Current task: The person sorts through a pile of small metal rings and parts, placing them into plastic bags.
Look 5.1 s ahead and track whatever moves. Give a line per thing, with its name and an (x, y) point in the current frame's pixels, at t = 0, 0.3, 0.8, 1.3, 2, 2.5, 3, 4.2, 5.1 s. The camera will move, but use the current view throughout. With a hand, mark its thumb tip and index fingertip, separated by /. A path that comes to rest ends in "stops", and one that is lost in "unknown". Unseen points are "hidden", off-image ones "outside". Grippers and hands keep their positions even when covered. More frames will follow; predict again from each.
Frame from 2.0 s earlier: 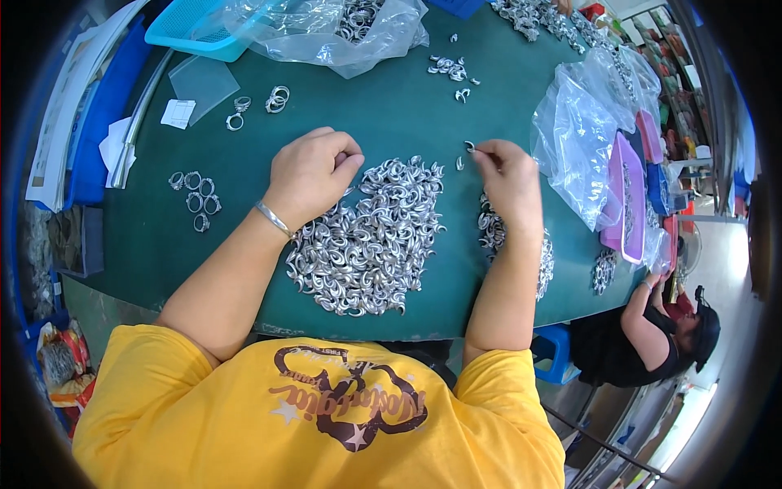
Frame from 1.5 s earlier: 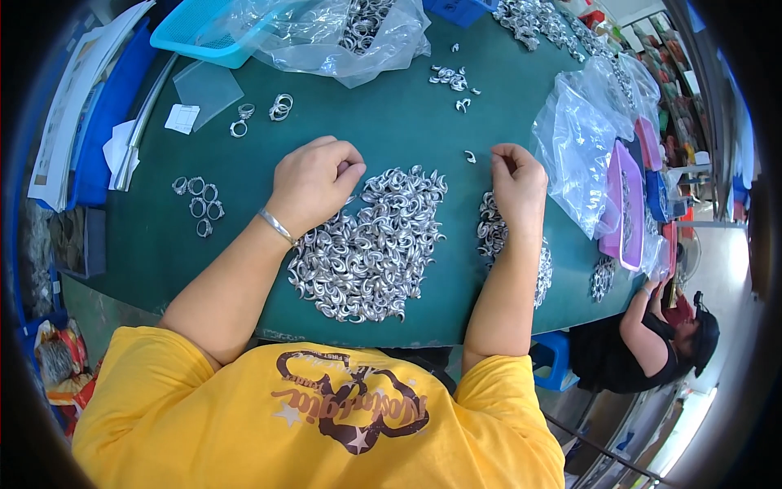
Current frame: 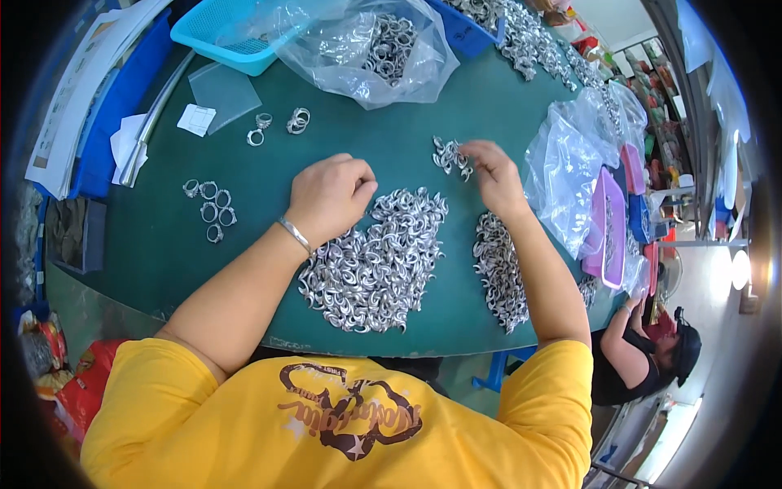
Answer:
right hand: (480, 167)/(463, 152) (479, 176)/(480, 167) (465, 190)/(466, 181) (463, 187)/(463, 183) (466, 192)/(463, 185) (506, 206)/(499, 194) (456, 187)/(454, 179) (483, 190)/(476, 178) (505, 206)/(499, 187)

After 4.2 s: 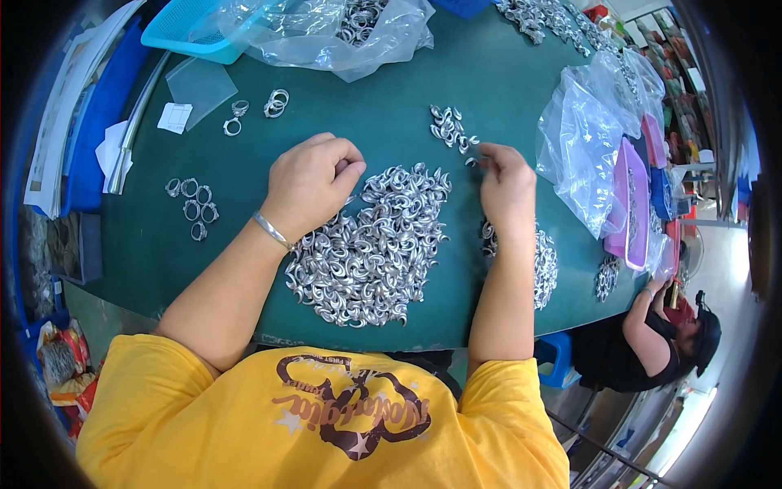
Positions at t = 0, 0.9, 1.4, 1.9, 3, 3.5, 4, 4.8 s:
right hand: (492, 162)/(483, 149) (518, 180)/(509, 159) (482, 153)/(478, 146) (481, 154)/(480, 144) (487, 163)/(487, 159) (475, 174)/(476, 168) (491, 167)/(490, 161) (471, 176)/(469, 167)

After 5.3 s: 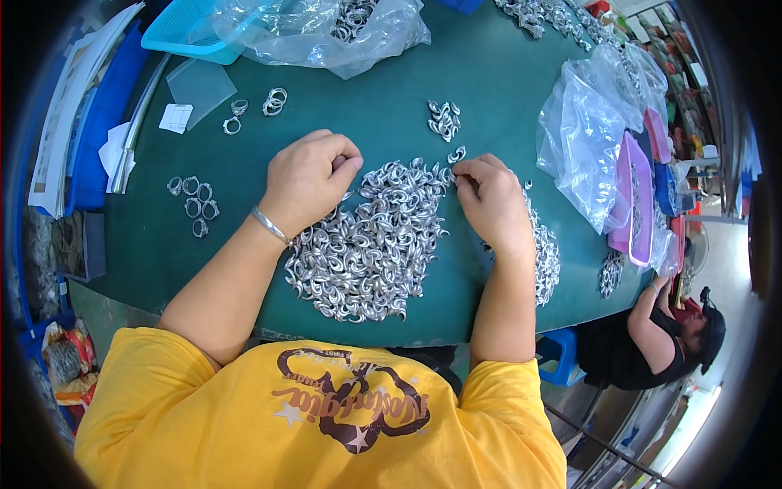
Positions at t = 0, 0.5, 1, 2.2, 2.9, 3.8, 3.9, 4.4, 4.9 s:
right hand: (464, 179)/(461, 171) (462, 164)/(457, 156) (486, 171)/(486, 166) (472, 160)/(471, 155) (523, 184)/(521, 180) (479, 155)/(478, 147) (485, 154)/(483, 146) (469, 148)/(467, 139) (491, 158)/(491, 152)

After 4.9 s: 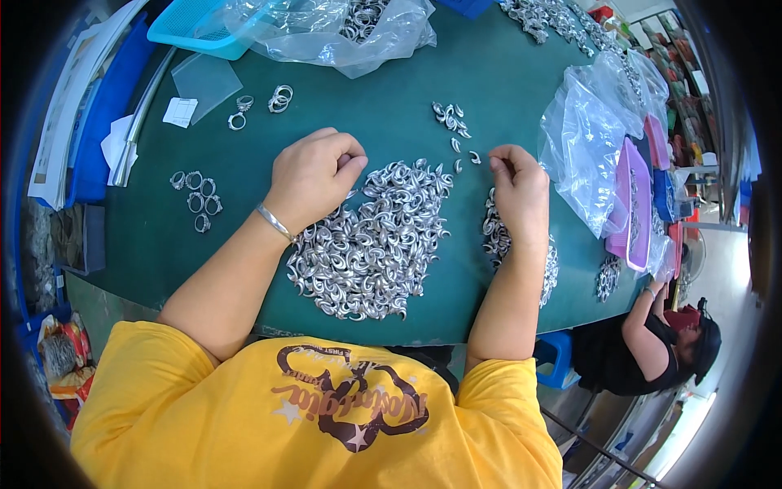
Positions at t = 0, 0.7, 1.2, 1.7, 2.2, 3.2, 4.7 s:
right hand: (491, 160)/(491, 154) (468, 164)/(466, 157) (494, 156)/(489, 148) (537, 187)/(535, 184) (475, 167)/(467, 158) (471, 162)/(469, 155) (474, 155)/(465, 148)

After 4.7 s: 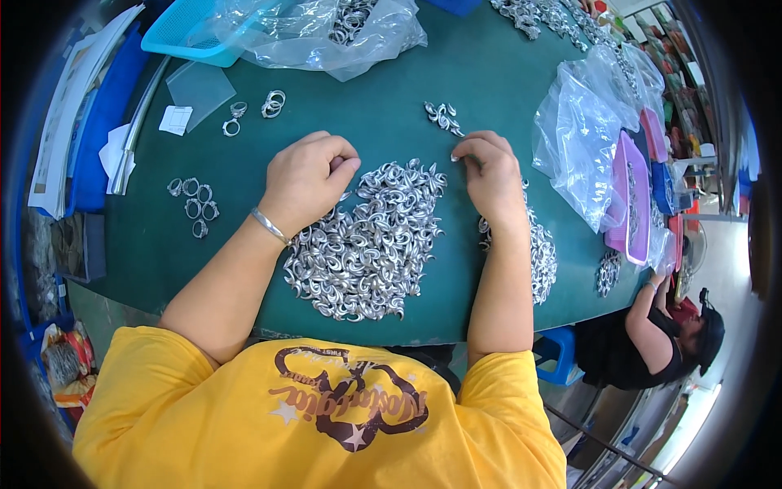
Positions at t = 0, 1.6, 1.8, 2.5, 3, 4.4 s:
right hand: (470, 154)/(461, 147) (452, 147)/(453, 143) (457, 144)/(456, 136) (478, 153)/(475, 150) (465, 152)/(467, 149) (525, 197)/(522, 191)

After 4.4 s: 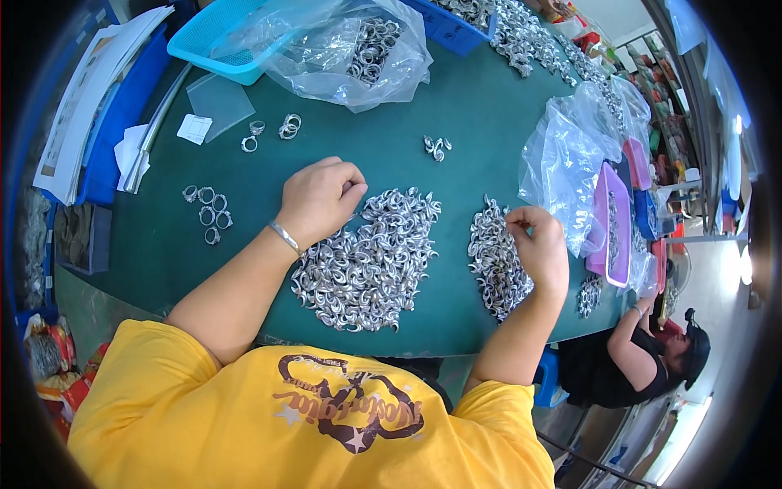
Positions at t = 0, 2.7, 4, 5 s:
small bunch of curved silver parts: (436, 148) (436, 148) (451, 168) (453, 171)
right hand: (511, 224)/(508, 219) (461, 180)/(461, 172) (454, 163)/(453, 155) (480, 174)/(478, 167)

